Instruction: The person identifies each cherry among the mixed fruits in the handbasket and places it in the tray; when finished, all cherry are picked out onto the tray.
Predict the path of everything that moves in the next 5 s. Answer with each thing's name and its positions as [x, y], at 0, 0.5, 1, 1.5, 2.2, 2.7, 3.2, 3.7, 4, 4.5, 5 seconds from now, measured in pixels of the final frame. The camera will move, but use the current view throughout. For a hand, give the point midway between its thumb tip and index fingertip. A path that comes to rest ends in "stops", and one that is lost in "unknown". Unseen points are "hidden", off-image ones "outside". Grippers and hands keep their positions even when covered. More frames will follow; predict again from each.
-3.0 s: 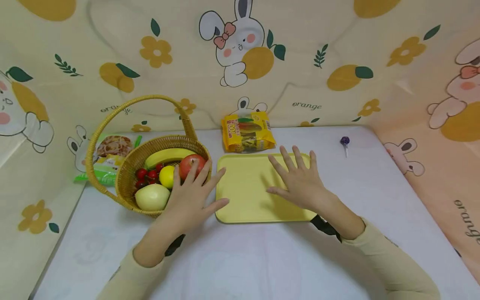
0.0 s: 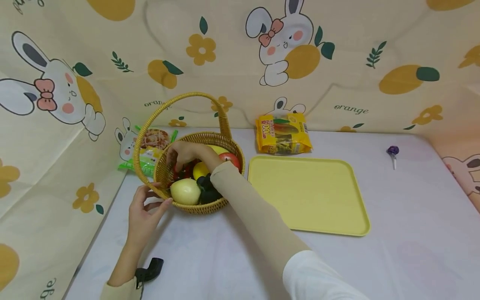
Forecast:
red cherry with stem: [173, 173] [203, 153] [264, 157] [260, 165] stops
red cherry with stem: [176, 177] [176, 177] [176, 177] [176, 177] [176, 177] [176, 177] [176, 177] [176, 177] [175, 173] [227, 141] [284, 160]
right hand: [176, 167] [204, 154] [266, 158] [262, 166] [259, 161] [189, 151] [173, 170] [181, 177] [176, 173] [228, 142] [285, 161]

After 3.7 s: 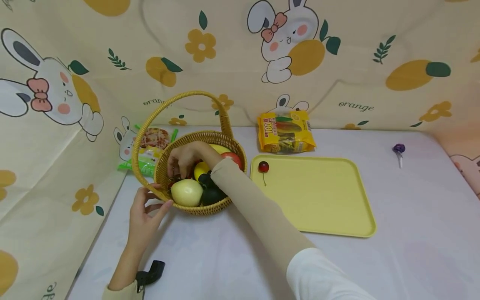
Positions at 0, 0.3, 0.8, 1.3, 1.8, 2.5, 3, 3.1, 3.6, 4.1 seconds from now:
red cherry with stem: [176, 178] [176, 173] [229, 141] [287, 160] [288, 167] stops
right hand: [181, 178] [176, 174] [229, 142] [288, 160] [289, 167] [278, 154] [188, 158] [181, 163] [184, 169] [191, 169]

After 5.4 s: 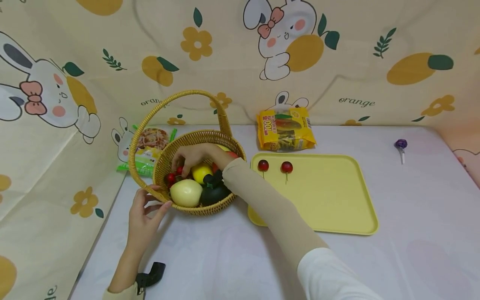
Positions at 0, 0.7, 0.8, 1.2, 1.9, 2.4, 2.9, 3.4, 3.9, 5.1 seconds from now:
red cherry with stem: [181, 170] [216, 158] [237, 166] [267, 190] [268, 194] stops
red cherry with stem: [171, 178] [171, 178] [171, 178] [171, 178] [171, 178] [171, 178] [179, 177] [176, 177] [174, 178] [277, 172]
right hand: [182, 174] [216, 162] [236, 169] [269, 194] [220, 159] [173, 165] [179, 173] [176, 173] [175, 175] [272, 174]

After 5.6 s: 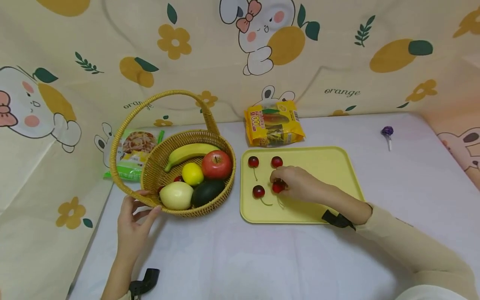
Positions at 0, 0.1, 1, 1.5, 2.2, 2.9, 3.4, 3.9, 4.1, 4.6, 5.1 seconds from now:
red cherry with stem: hidden hidden hidden hidden hidden [163, 184] [163, 181] [157, 174] [156, 171] [210, 169] [284, 172]
right hand: [280, 190] [281, 190] [194, 161] [158, 175] [163, 192] [164, 187] [163, 181] [160, 175] [160, 173] [211, 173] [285, 175]

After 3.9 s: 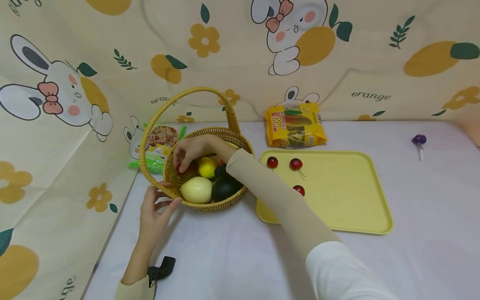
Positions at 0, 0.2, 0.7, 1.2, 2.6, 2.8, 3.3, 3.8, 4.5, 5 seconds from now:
red cherry with stem: [180, 168] [179, 165] [232, 166] [305, 174] [322, 193] stops
red cherry with stem: hidden [198, 176] [198, 176] [198, 176] [198, 176] [198, 176] hidden hidden [193, 158] [312, 166]
right hand: [182, 170] [182, 167] [232, 170] [307, 178] [255, 158] [201, 164] [185, 173] [201, 178] [196, 156] [312, 163]

